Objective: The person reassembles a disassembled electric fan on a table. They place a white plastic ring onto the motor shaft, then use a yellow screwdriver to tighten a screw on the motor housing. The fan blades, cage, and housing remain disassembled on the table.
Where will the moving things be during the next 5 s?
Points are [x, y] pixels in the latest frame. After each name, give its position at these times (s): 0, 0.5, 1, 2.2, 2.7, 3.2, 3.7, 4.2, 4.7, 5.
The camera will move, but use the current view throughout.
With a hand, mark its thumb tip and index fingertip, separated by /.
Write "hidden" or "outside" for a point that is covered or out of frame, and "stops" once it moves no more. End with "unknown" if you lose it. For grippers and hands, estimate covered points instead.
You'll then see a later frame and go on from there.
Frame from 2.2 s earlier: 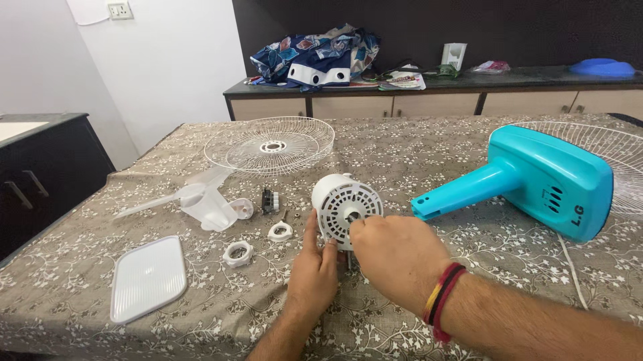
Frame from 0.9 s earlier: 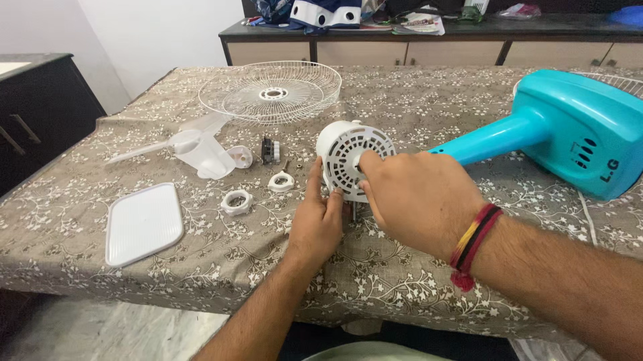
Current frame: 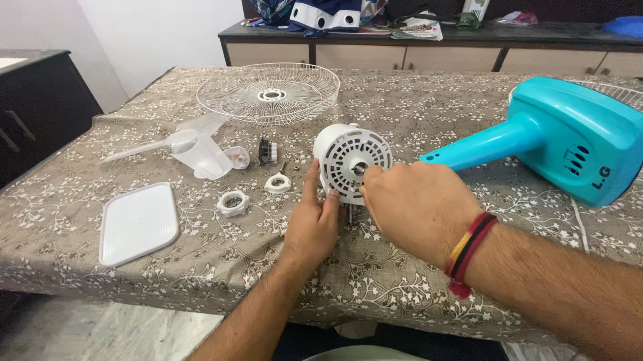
right hand: [374, 199]/[385, 193] [372, 201]/[386, 196] [379, 202]/[385, 185] [378, 200]/[374, 169] [372, 190]/[365, 157] [392, 208]/[377, 145] [382, 202]/[379, 148] [386, 207]/[356, 155] [372, 193]/[383, 138] [373, 195]/[376, 162]

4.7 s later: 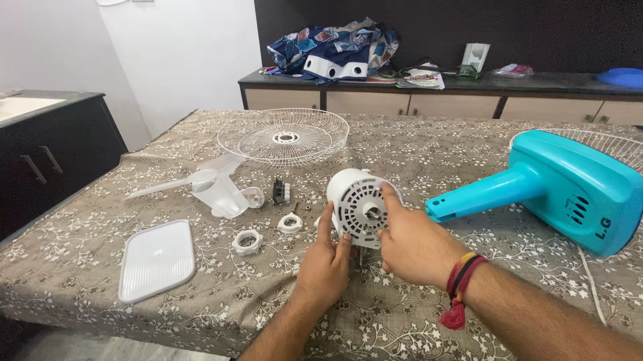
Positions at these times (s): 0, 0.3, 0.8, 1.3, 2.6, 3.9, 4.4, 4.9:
yellow screwdriver: hidden [377, 232] [396, 238] [393, 231] [399, 225] [411, 221] [404, 260] [399, 259]
left hand: [345, 237]/[324, 205] [340, 238]/[319, 208] [341, 239]/[318, 209] [343, 236]/[327, 218] [376, 277]/[332, 202] [378, 276]/[350, 204] [386, 279]/[351, 204] [387, 278]/[350, 204]
right hand: [380, 235]/[391, 184] [381, 237]/[384, 205] [366, 255]/[376, 238] [371, 244]/[371, 223] [408, 236]/[388, 209] [406, 226]/[398, 203] [399, 266]/[401, 259] [391, 263]/[394, 253]

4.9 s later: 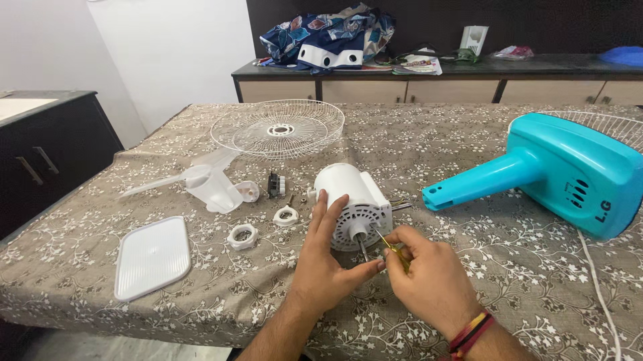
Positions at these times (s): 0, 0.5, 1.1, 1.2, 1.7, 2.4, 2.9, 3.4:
yellow screwdriver: [394, 249] [393, 251] [385, 257] [383, 254] [380, 236] [383, 241] [384, 241] hidden
left hand: [382, 268]/[343, 195] [381, 266]/[343, 195] [369, 253]/[336, 199] [366, 253]/[334, 199] [366, 250]/[337, 193] [366, 245]/[334, 196] stops
right hand: [386, 253]/[389, 242] [385, 251]/[388, 246] [380, 245]/[372, 250] [380, 245]/[372, 254] [385, 251]/[389, 245] [380, 244]/[382, 243] [384, 235]/[378, 240] [377, 236]/[379, 250]

